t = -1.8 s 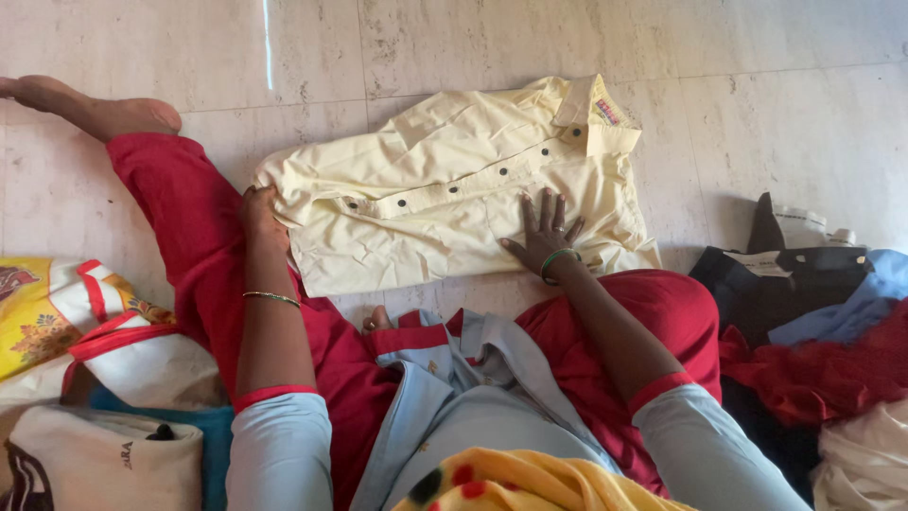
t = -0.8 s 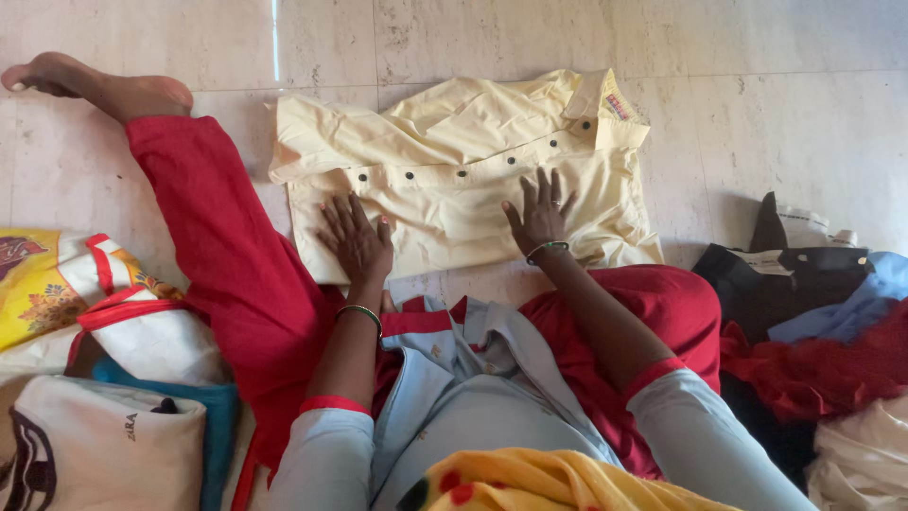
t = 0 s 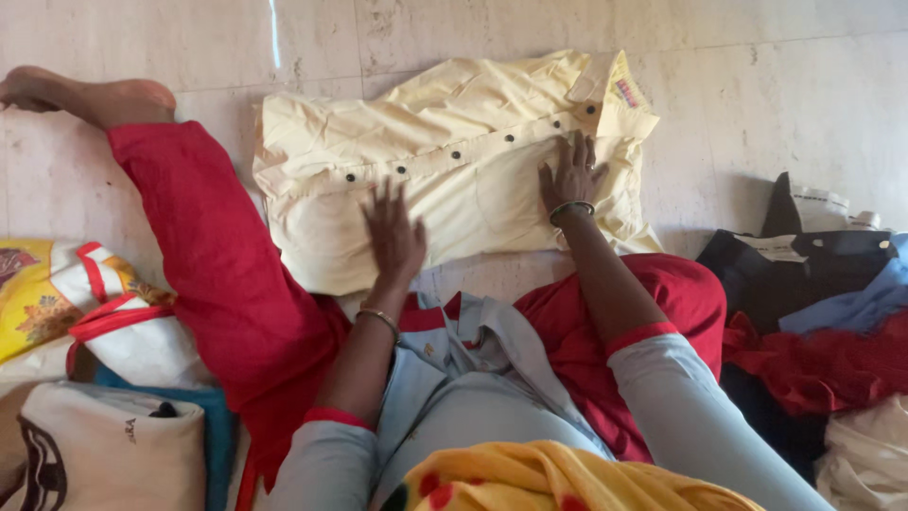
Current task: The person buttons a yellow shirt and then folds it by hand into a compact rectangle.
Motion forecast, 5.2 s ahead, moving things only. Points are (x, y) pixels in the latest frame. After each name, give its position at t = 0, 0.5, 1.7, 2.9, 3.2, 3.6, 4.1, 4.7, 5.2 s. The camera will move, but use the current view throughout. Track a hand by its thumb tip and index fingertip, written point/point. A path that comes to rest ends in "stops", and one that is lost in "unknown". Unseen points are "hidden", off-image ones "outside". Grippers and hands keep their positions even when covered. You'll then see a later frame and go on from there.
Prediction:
pale yellow button-up shirt: (454, 165) (441, 155) (446, 119) (446, 121) (448, 124) (451, 129) (448, 148) stops
left hand: (421, 216)/(399, 180) (354, 190)/(346, 156) (444, 169)/(426, 131) (376, 176)/(354, 141) (377, 189)/(361, 155) (377, 193)/(359, 160) (392, 263)/(374, 232) (554, 336)/(566, 312) (522, 331)/(539, 310)
right hand: (542, 165)/(558, 142) (534, 159)/(556, 127) (536, 127)/(560, 95) (463, 146)/(490, 105) (490, 159)/(505, 120) (585, 151)/(617, 113) (571, 297)/(602, 284) (583, 232)/(593, 201) (578, 205)/(589, 191)

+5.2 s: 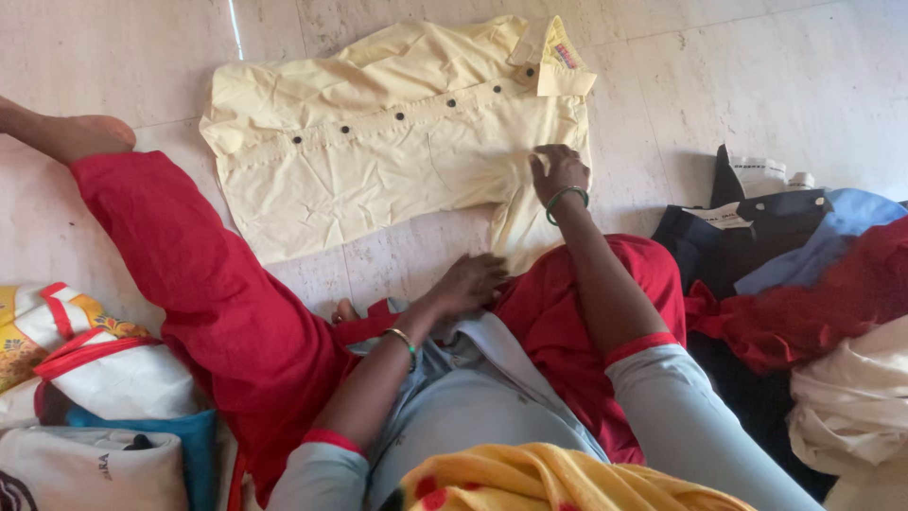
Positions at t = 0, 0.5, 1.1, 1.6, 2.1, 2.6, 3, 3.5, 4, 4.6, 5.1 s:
pale yellow button-up shirt: (402, 128) (405, 106) (403, 101) (400, 109) (400, 99) (398, 101) (399, 102) (409, 108) (407, 105) (417, 145) (424, 198)
left hand: (491, 292)/(505, 270) (262, 189)/(230, 178) (251, 172)/(245, 173) (256, 175)/(243, 186) (266, 179)/(251, 177) (262, 174)/(242, 173) (261, 174)/(243, 179) (261, 177)/(248, 183) (257, 174)/(247, 176) (251, 217)/(247, 216) (188, 241)/(188, 233)
right hand: (531, 166)/(540, 151) (590, 100)/(607, 100) (583, 97)/(586, 97) (567, 104)/(568, 108) (560, 98)/(562, 104) (574, 84)/(571, 102) (584, 83)/(577, 97) (590, 81)/(598, 106) (579, 88)/(585, 101) (601, 130)/(609, 119) (655, 163)/(658, 161)

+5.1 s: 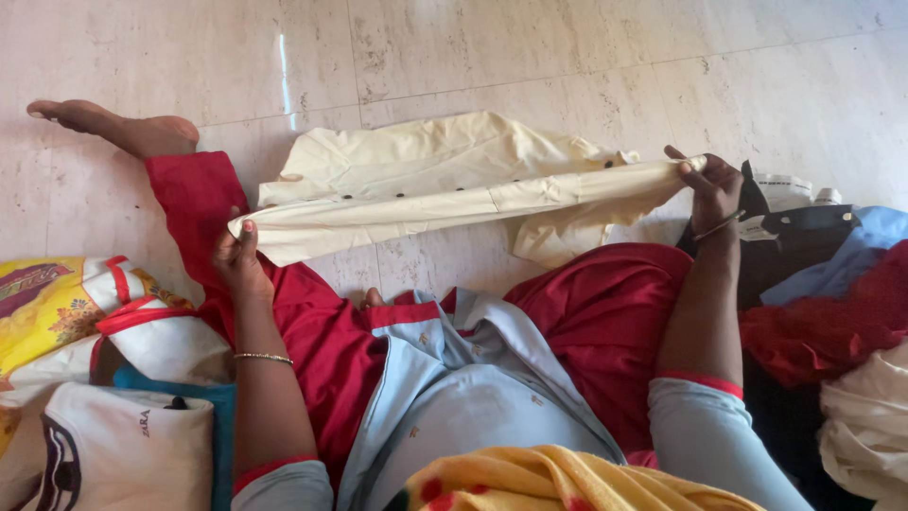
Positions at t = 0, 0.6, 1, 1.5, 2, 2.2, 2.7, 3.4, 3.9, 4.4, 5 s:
pale yellow button-up shirt: (461, 192) (471, 220) (444, 156) (447, 152) (455, 156) (458, 159) (465, 166) (465, 162) (468, 169) (457, 161) (448, 126)
left hand: (248, 221)/(248, 215) (252, 167)/(248, 192) (298, 166)/(267, 146) (341, 228)/(292, 202) (357, 237)/(343, 222) (358, 243)/(349, 232) (349, 242)/(342, 224) (323, 210)/(321, 239) (334, 282)/(327, 279) (312, 244)/(296, 229) (373, 192)/(348, 154)
right hand: (683, 167)/(686, 166) (742, 105)/(765, 108) (608, 102)/(623, 88) (577, 209)/(610, 209) (616, 171)/(624, 165) (591, 206)/(611, 189) (653, 191)/(676, 164) (512, 231)/(516, 224) (511, 242)/(515, 234) (482, 196)/(489, 181) (446, 160)/(456, 120)

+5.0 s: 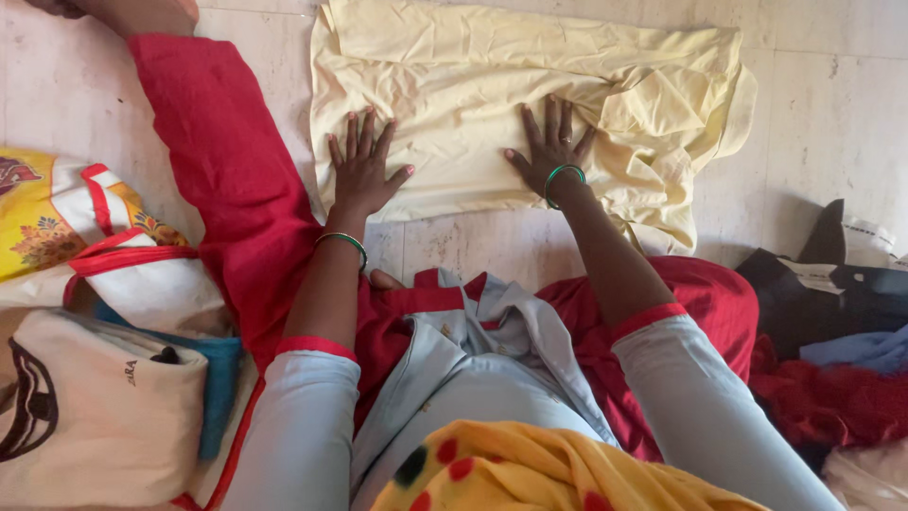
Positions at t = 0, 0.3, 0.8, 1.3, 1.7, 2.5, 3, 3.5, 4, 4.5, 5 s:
pale yellow button-up shirt: (518, 114) (529, 126) (524, 168) (523, 155) (517, 142) (528, 141) (521, 142) (524, 152) (511, 153) (507, 141) (507, 132)
left hand: (412, 171)/(392, 120) (411, 185)/(393, 136) (432, 288)/(409, 225) (425, 286)/(402, 224) (391, 195)/(365, 175) (329, 40)/(324, 49) (324, 81)/(312, 52) (340, 127)/(336, 98) (344, 122)/(330, 97) (473, 134)/(462, 110) (536, 114)/(513, 116)
right hand: (505, 155)/(528, 107) (529, 216)/(540, 185) (649, 239)/(669, 242) (645, 160)/(693, 112) (698, 160)/(699, 150) (697, 138)/(710, 125) (760, 126)/(767, 112) (753, 153)/(747, 144) (656, 49)/(656, 13) (716, 49)/(758, 18) (710, 27)/(717, 34)

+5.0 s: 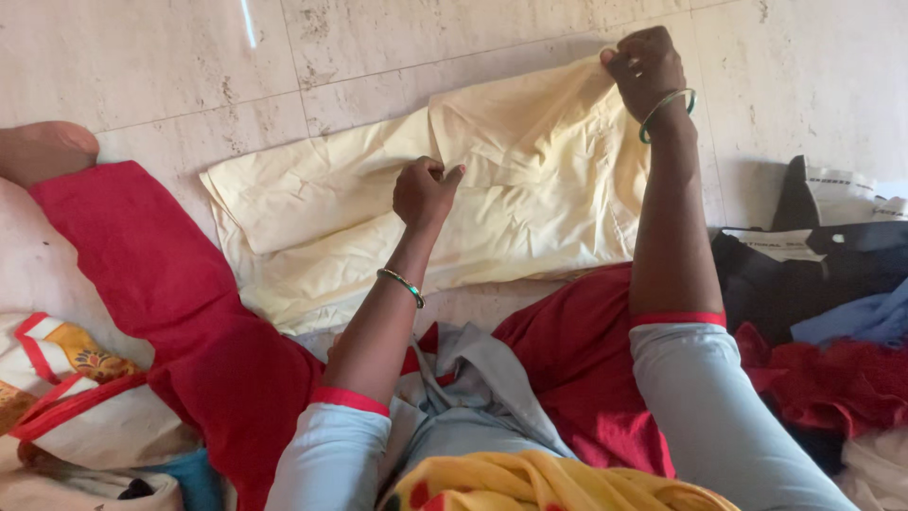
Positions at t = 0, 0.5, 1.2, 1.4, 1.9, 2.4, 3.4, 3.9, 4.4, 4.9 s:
pale yellow button-up shirt: (437, 196) (439, 198) (446, 197) (443, 187) (434, 177) (438, 173) (430, 184) (434, 182) stops
left hand: (462, 172)/(441, 176) (484, 180)/(472, 140) (259, 182)/(232, 164) (231, 151)/(223, 156) (187, 106)/(183, 111) (299, 169)/(266, 136) (490, 134)/(456, 87) (465, 150)/(453, 94) (479, 157)/(453, 92) (476, 151)/(470, 103)
right hand: (603, 55)/(614, 57) (607, 80)/(628, 75) (601, 87)/(618, 56) (626, 49)/(631, 45) (618, 40)/(628, 52) (578, 70)/(599, 39) (638, 76)/(652, 58) (640, 66)/(658, 42) (559, 88)/(588, 45) (584, 87)/(620, 47)

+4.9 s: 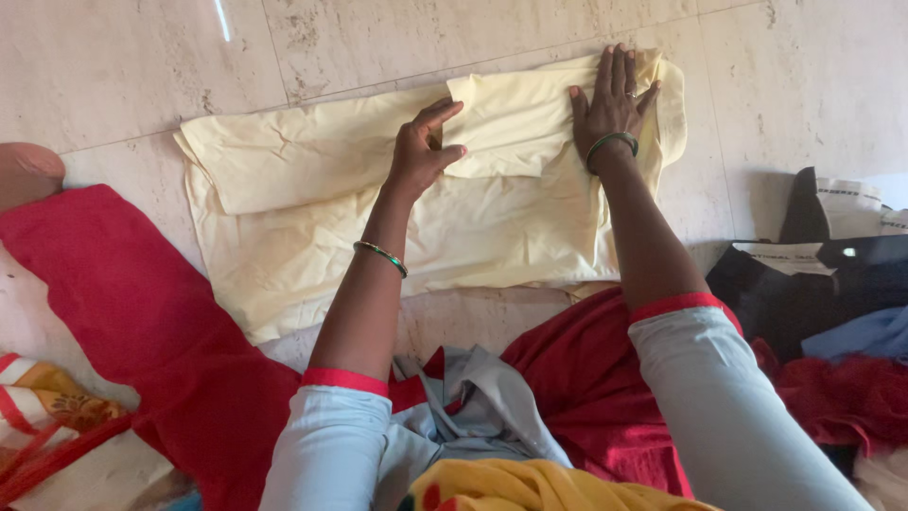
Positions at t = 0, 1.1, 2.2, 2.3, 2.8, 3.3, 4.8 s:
pale yellow button-up shirt: (426, 187) (427, 196) (427, 195) (427, 195) (441, 198) (430, 208) (414, 172)
left hand: (463, 155)/(457, 104) (469, 141)/(442, 96) (286, 141)/(249, 105) (248, 147)/(206, 113) (262, 191)/(201, 163) (298, 290)/(228, 272) (192, 215)/(211, 205)
right hand: (574, 88)/(612, 47) (570, 102)/(606, 61) (471, 130)/(481, 85) (470, 131)/(481, 86) (498, 117)/(514, 73) (621, 300)/(652, 278) (705, 64)/(689, 62)

